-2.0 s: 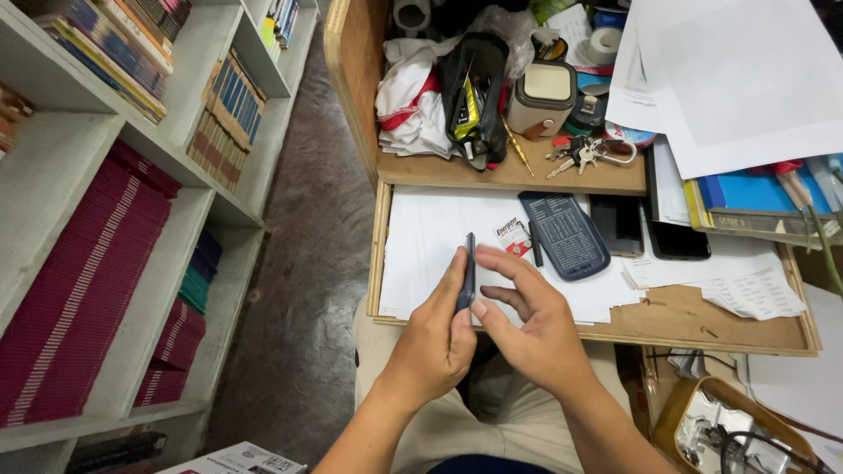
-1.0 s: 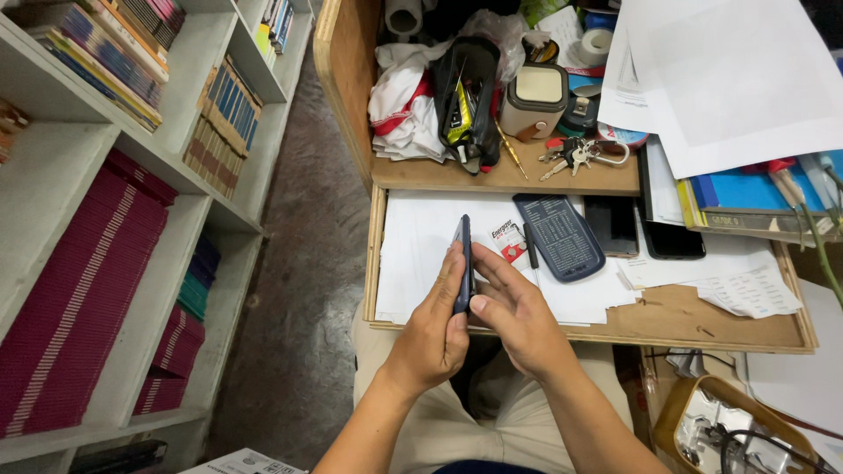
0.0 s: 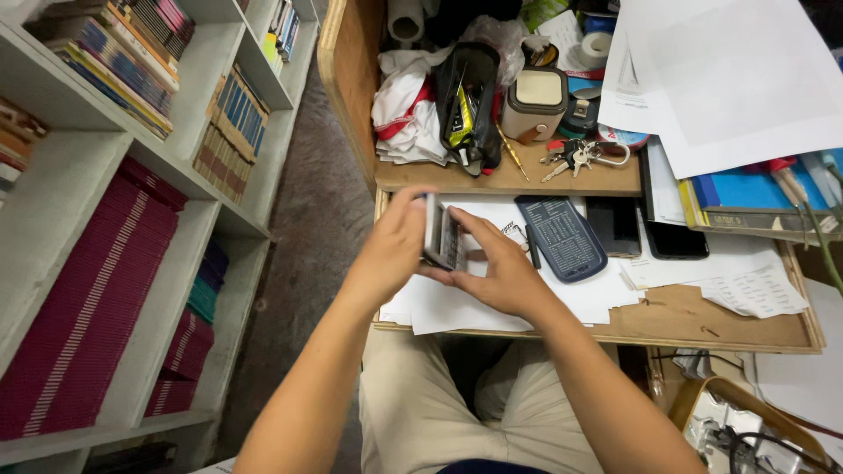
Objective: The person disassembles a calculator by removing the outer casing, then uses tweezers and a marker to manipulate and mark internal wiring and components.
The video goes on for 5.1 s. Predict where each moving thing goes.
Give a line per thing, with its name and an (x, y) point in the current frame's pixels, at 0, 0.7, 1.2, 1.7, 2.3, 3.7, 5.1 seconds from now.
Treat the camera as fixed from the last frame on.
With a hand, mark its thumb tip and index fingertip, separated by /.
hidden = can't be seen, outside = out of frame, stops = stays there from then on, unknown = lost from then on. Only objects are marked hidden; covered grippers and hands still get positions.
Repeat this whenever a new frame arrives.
calculator body with green circuit board: (444, 234) (482, 234) (497, 224) (496, 221) (478, 237) (465, 244) (473, 249)
dark blue calculator back casing: (431, 230) (470, 239) (475, 235) (476, 227) (455, 219) (383, 247) (409, 235)
left hand: (421, 199)/(442, 190) (495, 251)/(471, 181) (508, 241)/(475, 175) (504, 224)/(473, 172) (477, 199)/(452, 167) (371, 206)/(410, 210) (409, 232)/(404, 196)
right hand: (446, 279)/(450, 210) (456, 281)/(462, 228) (462, 273)/(470, 238) (470, 261)/(472, 224) (474, 260)/(472, 229) (482, 258)/(461, 243) (488, 263)/(475, 244)

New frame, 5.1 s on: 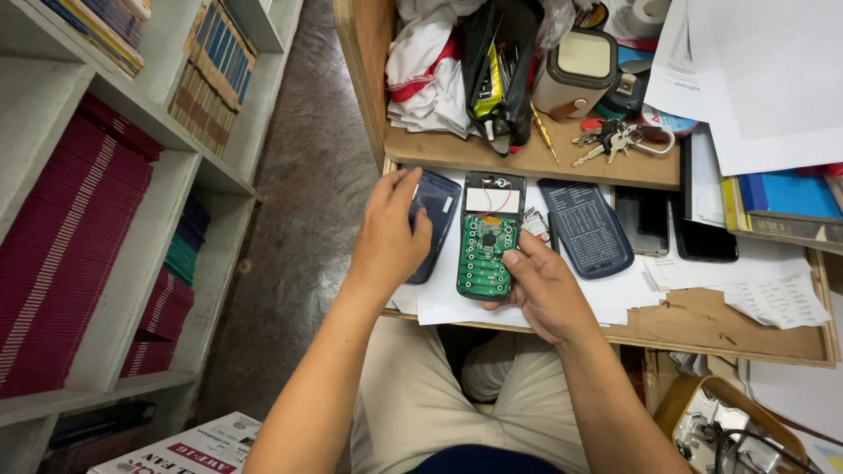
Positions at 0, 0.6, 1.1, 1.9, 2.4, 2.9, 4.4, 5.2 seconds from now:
calculator body with green circuit board: (490, 236) (452, 218) (394, 229) (395, 262) (391, 270) (394, 275) (401, 285) (403, 288)
left hand: (420, 212)/(417, 170) (433, 206)/(440, 188) (373, 217)/(380, 194) (377, 252)/(386, 224) (373, 257)/(383, 230) (377, 263)/(388, 236) (385, 274)/(397, 244) (383, 273)/(396, 246)
right hand: (507, 254)/(492, 230) (474, 232)/(462, 207) (434, 311)/(427, 303) (432, 306)/(439, 311) (443, 303)/(443, 310) (451, 301)/(448, 305) (454, 298)/(458, 294) (455, 302)/(459, 304)

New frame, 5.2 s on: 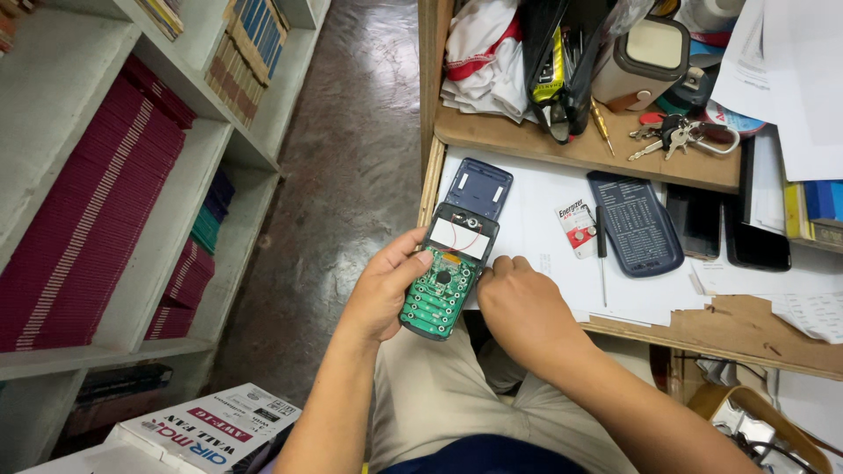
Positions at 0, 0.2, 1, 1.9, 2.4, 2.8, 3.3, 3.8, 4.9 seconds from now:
calculator body with green circuit board: (447, 271) (447, 272) (441, 272) (432, 299) (445, 301) (485, 302) (528, 316) stops
small silver button battery: hidden hidden hidden hidden hidden (545, 265) (568, 269) stops
left hand: (429, 254)/(441, 228) (429, 256)/(442, 230) (425, 257)/(437, 233) (396, 277)/(417, 257) (411, 278)/(426, 258) (463, 288)/(469, 261) (526, 279)/(536, 271) (512, 262)/(526, 261) (527, 277)/(535, 273)
right hand: (497, 289)/(500, 292) (497, 286)/(503, 291) (510, 290)/(507, 289) (490, 293)/(501, 294) (507, 278)/(504, 271) (552, 268)/(547, 262) (575, 272)/(568, 268) stops

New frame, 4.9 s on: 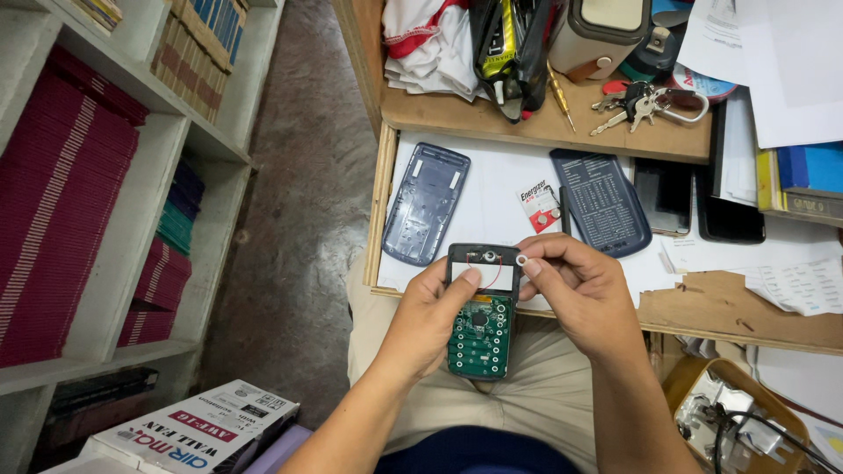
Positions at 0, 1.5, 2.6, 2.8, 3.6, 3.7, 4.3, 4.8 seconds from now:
calculator body with green circuit board: (482, 311) (426, 281) (480, 305) (481, 310) (486, 316) (487, 318) (482, 326) (483, 326)
small silver button battery: (520, 261) (532, 248) (538, 252) (533, 254) (531, 264) (531, 264) (520, 263) (516, 263)
left hand: (481, 272)/(489, 267) (435, 238)/(512, 233) (473, 258)/(483, 234) (470, 263)/(483, 238) (477, 281)/(492, 253) (480, 281)/(495, 253) stops
right hand: (527, 263)/(520, 259) (539, 249)/(532, 248) (543, 256)/(537, 252) (540, 258)/(536, 252) (540, 268)/(534, 266) (539, 269)/(534, 265) (530, 266)/(521, 262) (526, 263)/(520, 259)

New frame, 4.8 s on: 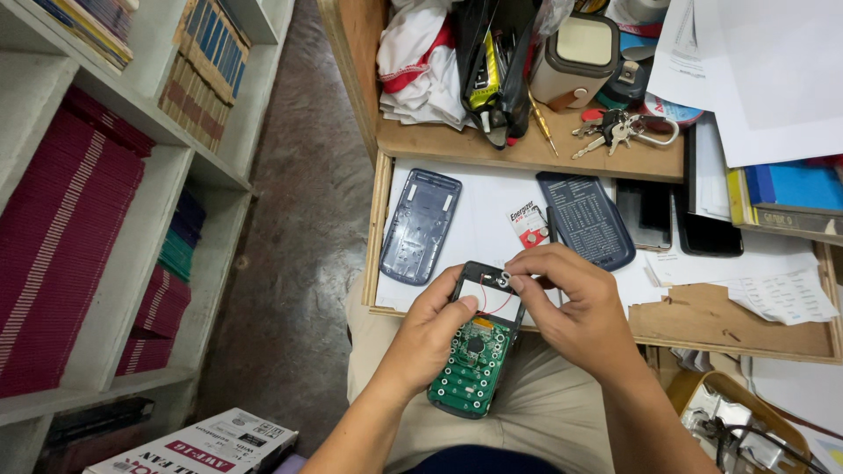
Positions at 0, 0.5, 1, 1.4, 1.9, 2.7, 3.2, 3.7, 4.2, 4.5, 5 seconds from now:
calculator body with green circuit board: (477, 340) (471, 347) (479, 345) (482, 341) (484, 342) (485, 352) (479, 352) (479, 352) (482, 349) (483, 346) (505, 353)
small silver button battery: (506, 276) (510, 290) (506, 282) (505, 281) (502, 281) hidden hidden (491, 287) (494, 286) (496, 284) (519, 284)
left hand: (473, 299)/(490, 271) (467, 308)/(486, 277) (476, 305)/(493, 274) (478, 305)/(494, 280) (480, 305)/(495, 281) (488, 306)/(504, 280) (480, 308)/(500, 288) (480, 305)/(497, 278) (487, 310)/(499, 281) (494, 312)/(501, 282) (506, 301)/(518, 287)
right hand: (515, 277)/(509, 273) (520, 289)/(512, 288) (514, 281)/(507, 280) (515, 282)/(509, 280) (512, 283)/(505, 277) (525, 302)/(504, 283) (525, 308)/(504, 286) (525, 308)/(502, 290) (533, 302)/(500, 284) (542, 298)/(505, 284) (542, 285)/(529, 268)

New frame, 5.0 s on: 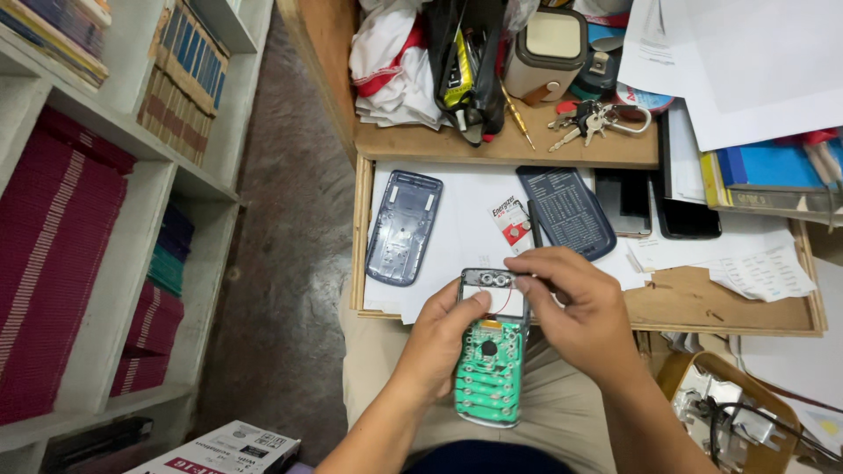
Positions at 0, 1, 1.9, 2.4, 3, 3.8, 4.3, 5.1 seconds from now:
calculator body with green circuit board: (490, 348) (470, 322) (457, 275) (457, 239) (456, 241) (453, 235) (459, 240) (450, 255)
small silver button battery: (501, 279) (478, 261) (463, 212) (463, 186) (463, 185) (460, 192) (467, 192) (459, 197)
left hand: (488, 297)/(500, 282) (434, 267)/(506, 281) (418, 219)/(499, 244) (418, 190)/(499, 207) (417, 189)/(499, 215) (416, 199)/(483, 207) (423, 194)/(499, 213) (412, 201)/(493, 223)
right hand: (522, 279)/(508, 263) (599, 264)/(588, 251) (541, 128)/(529, 115) (522, 102)/(508, 73) (508, 126)/(459, 81) (472, 66)/(486, 67) (493, 62)/(495, 57) (477, 71)/(478, 74)

